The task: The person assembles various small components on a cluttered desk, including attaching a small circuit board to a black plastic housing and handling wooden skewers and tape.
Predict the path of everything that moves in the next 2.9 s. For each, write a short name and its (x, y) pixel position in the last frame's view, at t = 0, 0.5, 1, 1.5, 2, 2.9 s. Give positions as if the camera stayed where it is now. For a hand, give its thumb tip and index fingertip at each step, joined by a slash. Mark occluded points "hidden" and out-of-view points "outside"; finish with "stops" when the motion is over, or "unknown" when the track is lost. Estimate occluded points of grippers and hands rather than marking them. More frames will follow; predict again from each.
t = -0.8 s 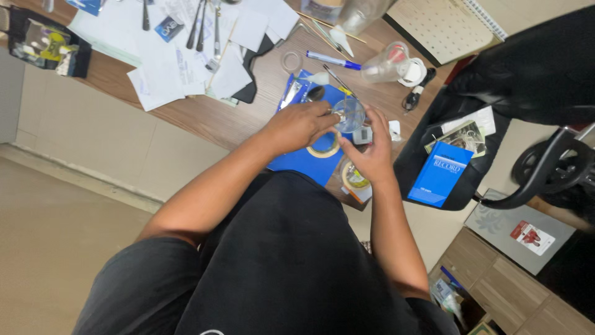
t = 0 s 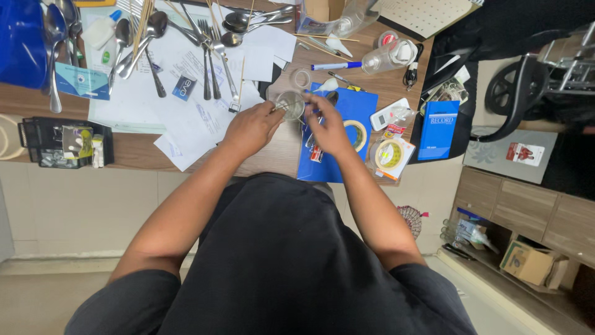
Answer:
wooden skewer: (325, 51) (315, 46) (310, 51) (330, 79) (316, 124) hidden
left hand: (281, 124)/(283, 112) (283, 123)/(281, 104) (280, 126)/(274, 115) (260, 91)/(265, 79) (245, 108)/(234, 105) (243, 69)/(247, 74)
right hand: (306, 115)/(307, 95) (330, 57)/(333, 56) (321, 67)/(328, 60) (359, 104)/(361, 102) (319, 120)/(321, 116) (313, 128)/(317, 113)

